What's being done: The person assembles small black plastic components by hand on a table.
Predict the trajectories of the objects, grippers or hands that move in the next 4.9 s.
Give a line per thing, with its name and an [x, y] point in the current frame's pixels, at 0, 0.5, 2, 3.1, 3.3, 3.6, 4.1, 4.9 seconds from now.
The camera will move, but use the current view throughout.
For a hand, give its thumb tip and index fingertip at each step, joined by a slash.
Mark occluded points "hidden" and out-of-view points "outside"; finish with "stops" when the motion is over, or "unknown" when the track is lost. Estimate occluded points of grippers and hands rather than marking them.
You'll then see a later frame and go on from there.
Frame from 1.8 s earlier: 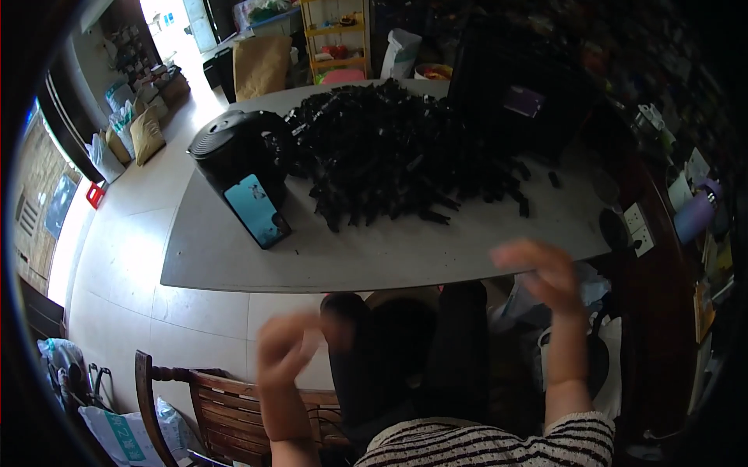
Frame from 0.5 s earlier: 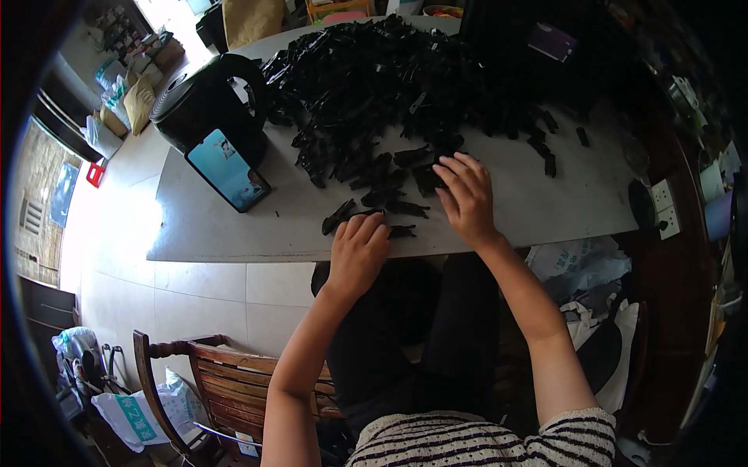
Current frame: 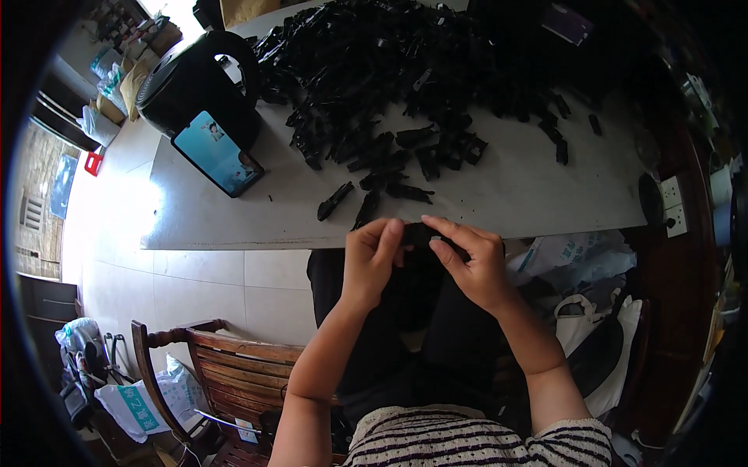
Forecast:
long black plastic lever: [406, 235] [384, 248] hidden hidden hidden hidden hidden hidden
black plastic buckle frame: [427, 236] [412, 255] hidden hidden hidden hidden hidden hidden
long black plastic lever: [367, 209] [367, 209] [394, 257] hidden hidden hidden hidden hidden
black plastic buckle frame: [429, 163] [429, 163] [433, 253] hidden hidden hidden hidden hidden
long black plastic lever: [408, 193] [408, 193] [408, 193] [414, 202] [408, 215] [413, 234] hidden hidden
black plastic buckle frame: [475, 149] [475, 149] [475, 149] [492, 165] [462, 211] [447, 234] hidden hidden
long black plastic lever: [382, 180] [382, 180] [382, 180] [382, 180] [382, 180] [382, 180] [384, 180] [389, 223]
black plastic buckle frame: hidden hidden [422, 166] [422, 166] [422, 166] [422, 166] [420, 168] [422, 215]
left hand: [406, 225]/[411, 232] [381, 249]/[382, 250] [413, 267]/[403, 246] [397, 218]/[407, 192] [405, 228]/[410, 201] [421, 241]/[423, 218] [373, 206]/[374, 185] [403, 230]/[398, 209]
right hand: [432, 243]/[428, 217] [447, 225]/[444, 217] [447, 234]/[435, 226] [502, 174]/[498, 162] [474, 218]/[464, 204] [436, 241]/[434, 221] [441, 170]/[426, 164] [421, 232]/[419, 209]

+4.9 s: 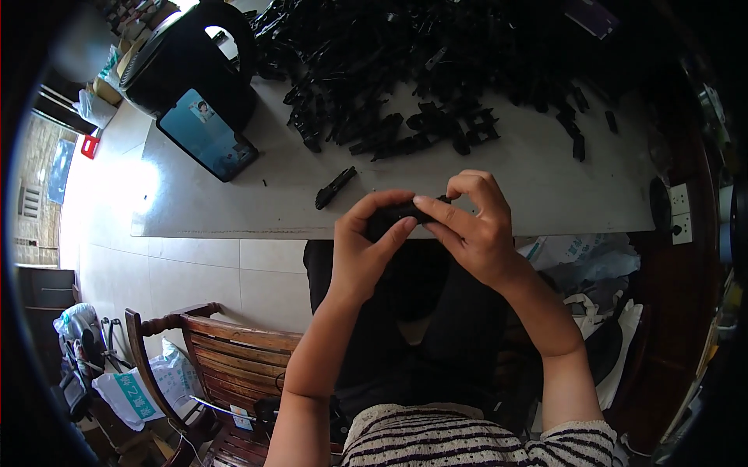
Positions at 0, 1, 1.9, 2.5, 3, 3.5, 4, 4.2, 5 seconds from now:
long black plastic lever: [335, 187] [354, 200] [412, 243] hidden hidden hidden hidden hidden hidden
black plastic buckle frame: hidden [493, 157] [442, 249] hidden hidden hidden hidden hidden hidden
long black plastic lever: hidden hidden hidden [385, 128] [403, 218] [386, 244] hidden hidden hidden
black plastic buckle frame: [482, 119] [482, 119] [482, 119] [474, 131] [455, 225] [424, 251] hidden hidden hidden
long black plastic lever: hidden hidden hidden hidden [365, 163] [365, 163] [365, 163] [371, 156] [391, 197]
black plastic buckle frame: hidden hidden hidden hidden [428, 143] [428, 143] [428, 146] [410, 145] [419, 208]
left hand: [409, 222]/[404, 199] [339, 209]/[340, 192] [412, 251]/[399, 218] [399, 163]/[396, 139] [412, 232]/[417, 201] [407, 250]/[396, 227] [388, 198]/[387, 178] [366, 170]/[368, 140] [400, 202]/[388, 184]
right hand: [429, 225]/[429, 201] [486, 169]/[486, 149] [430, 261]/[444, 258] [481, 136]/[478, 122] [442, 235]/[448, 209] [423, 260]/[429, 242] [441, 152]/[431, 138] [429, 142]/[417, 125] [420, 207]/[424, 215]

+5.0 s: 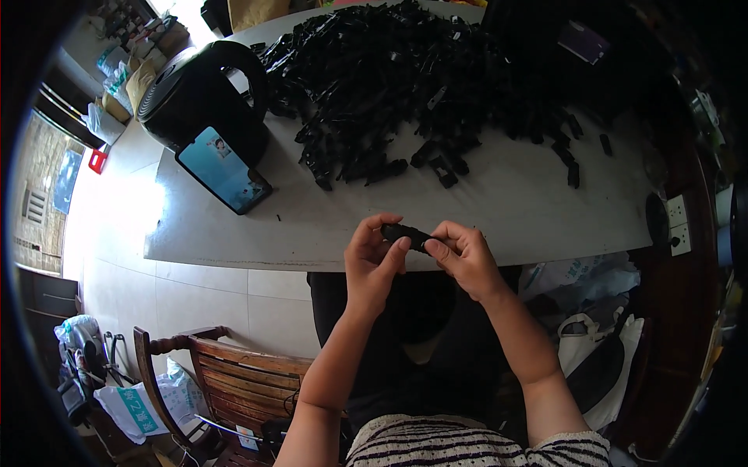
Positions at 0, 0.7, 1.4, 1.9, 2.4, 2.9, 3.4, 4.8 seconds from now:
long black plastic lever: [386, 172] [392, 206] [401, 253] hidden hidden hidden hidden hidden
black plastic buckle frame: [444, 173] [449, 196] [436, 254] hidden hidden hidden hidden hidden
long black plastic lever: hidden hidden hidden hidden [425, 215] [391, 218] [404, 243] hidden
black plastic buckle frame: hidden hidden hidden hidden [449, 204] [460, 202] [437, 246] hidden
black plastic buckle frame: hidden hidden hidden hidden [448, 186] [446, 192] [446, 192] [447, 203]
left hand: [407, 238]/[395, 221] [393, 215]/[385, 196] [415, 262]/[415, 239] [420, 297]/[431, 278] [430, 232]/[431, 207] [389, 213]/[388, 201] [416, 247]/[408, 226] [369, 175]/[366, 159]
right hand: [425, 242]/[429, 248] [443, 208]/[445, 183] [435, 267]/[435, 250] [470, 163]/[467, 152] [458, 189]/[458, 175] [462, 213]/[466, 197] [429, 261]/[446, 246] [438, 211]/[445, 194]

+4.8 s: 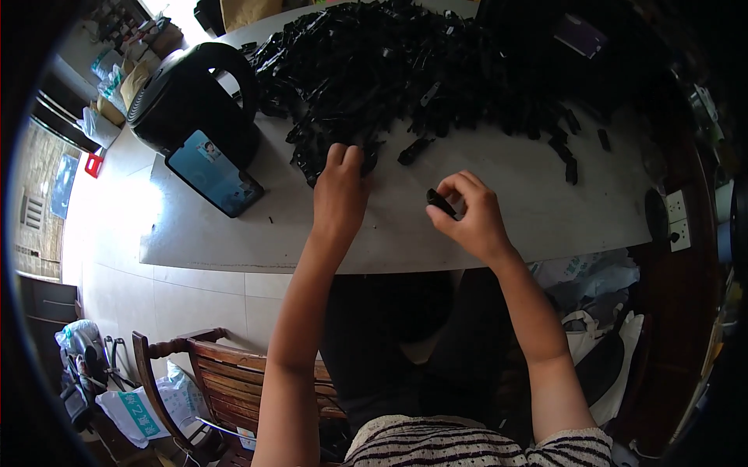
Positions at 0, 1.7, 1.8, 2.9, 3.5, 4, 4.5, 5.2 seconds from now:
black plastic buckle frame: [442, 203] [426, 234] [417, 255] hidden hidden hidden hidden hidden
long black plastic lever: [360, 165] [392, 240] [385, 258] hidden hidden hidden hidden hidden
long black plastic lever: hidden hidden hidden hidden [394, 215] [401, 239] [408, 285] [412, 296]
black plastic buckle frame: hidden hidden hidden hidden [457, 175] [456, 229] [430, 285] [443, 297]
left hand: [362, 175]/[358, 160] [405, 240]/[401, 227] [397, 256]/[397, 243] [425, 163]/[419, 124] [383, 236]/[383, 212] [390, 250]/[390, 237] [425, 286]/[414, 269] [414, 302]/[415, 281]
right hand: [433, 211]/[440, 193] [442, 230]/[430, 232] [433, 252]/[426, 251] [452, 147]/[438, 125] [456, 189]/[453, 163] [458, 230]/[445, 199] [433, 276]/[425, 251] [444, 307]/[443, 300]

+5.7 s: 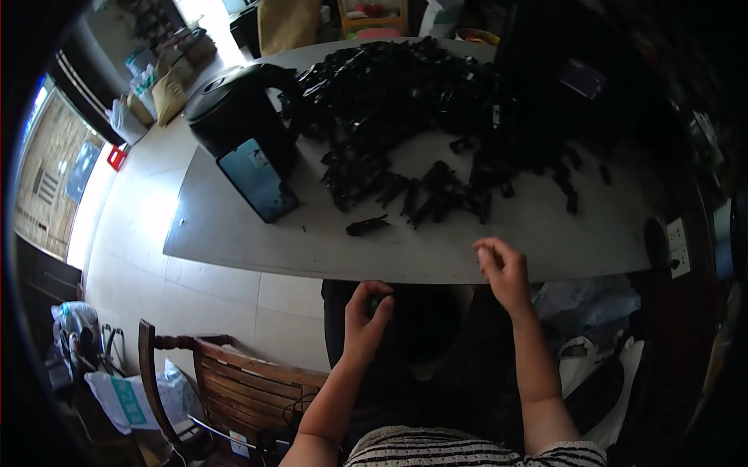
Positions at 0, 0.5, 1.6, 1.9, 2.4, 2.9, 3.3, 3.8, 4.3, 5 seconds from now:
long black plastic lever: hidden hidden [427, 228] [422, 248] hidden hidden hidden hidden hidden hidden
black plastic buckle frame: hidden [494, 214] [469, 238] [450, 248] hidden hidden hidden hidden hidden hidden
long black plastic lever: [367, 225] [367, 225] [367, 225] [367, 225] [367, 225] [391, 263] [412, 279] hidden hidden hidden
black plastic buckle frame: hidden hidden [465, 224] [465, 224] [465, 224] [416, 261] [442, 283] hidden hidden hidden
long black plastic lever: hidden hidden hidden [418, 212] [418, 212] [418, 212] [418, 212] [424, 201] [419, 232] [426, 273]
black plastic buckle frame: hidden hidden hidden hidden hidden hidden hidden [491, 177] [452, 238] [452, 275]
left hand: [391, 301]/[390, 291] [442, 238]/[447, 219] [431, 238]/[432, 222] [432, 251]/[431, 250] [405, 294]/[405, 275] [390, 262]/[397, 256] [419, 290]/[420, 282] [428, 210]/[419, 201] [430, 246]/[426, 229] [443, 275]/[441, 260]
right hand: [473, 257]/[470, 255] [495, 220]/[503, 205] [469, 248]/[474, 226] [454, 258]/[452, 235] [454, 272]/[465, 250] [426, 270]/[420, 248] [436, 295]/[439, 285] [491, 178]/[494, 163] [448, 245]/[450, 223] [448, 285]/[456, 266]

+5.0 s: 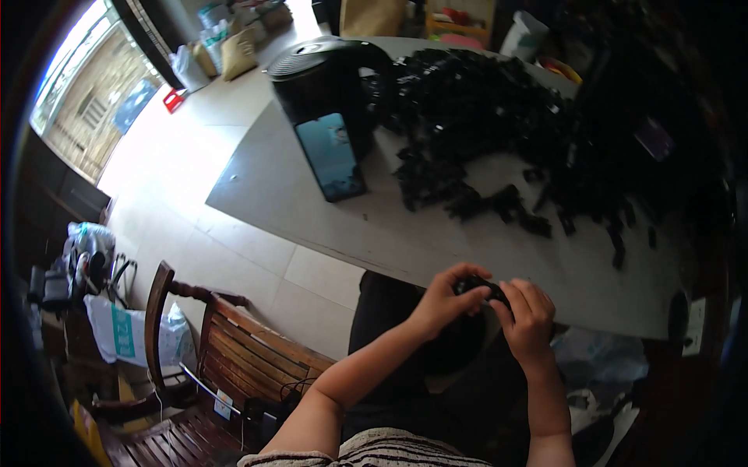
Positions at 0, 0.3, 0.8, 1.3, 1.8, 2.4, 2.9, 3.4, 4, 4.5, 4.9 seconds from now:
long black plastic lever: [471, 286] [463, 295] [442, 323] hidden hidden hidden hidden hidden hidden hidden hidden
black plastic buckle frame: [497, 293] [486, 299] [464, 329] hidden hidden hidden hidden hidden hidden hidden hidden
long black plastic lever: hidden hidden hidden hidden [478, 259] [470, 280] hidden hidden hidden hidden hidden
black plastic buckle frame: hidden hidden hidden [530, 210] [513, 266] [486, 299] hidden hidden hidden hidden hidden
long black plastic lever: hidden hidden hidden hidden [520, 202] [520, 202] [506, 205] [499, 250] hidden hidden hidden
black plastic buckle frame: hidden hidden hidden hidden [541, 226] [541, 226] [535, 239] [524, 261] hidden hidden hidden
long black plastic lever: hidden hidden hidden hidden [463, 202] [463, 202] [463, 202] [463, 202] [463, 202] [472, 213] [488, 247]
black plastic buckle frame: hidden hidden hidden hidden [519, 215] [519, 215] [519, 215] [519, 215] [519, 215] [520, 229] [526, 257]
left hand: [487, 291]/[487, 276] [478, 297]/[478, 284] [454, 329]/[455, 316] [468, 215]/[472, 204] [481, 273]/[483, 247] [477, 292]/[477, 268] [488, 221]/[505, 211] [499, 260]/[501, 241] [454, 321]/[464, 303] [457, 220]/[459, 206] [495, 240]/[496, 226]
right hand: [490, 302]/[502, 285] [483, 309]/[498, 294] [489, 287]/[506, 274] [530, 215]/[537, 206] [509, 279]/[522, 255] [489, 305]/[484, 297] [535, 248]/[539, 231] [507, 261]/[514, 248] [490, 286]/[510, 284] [508, 241]/[515, 224] [504, 264]/[521, 248]

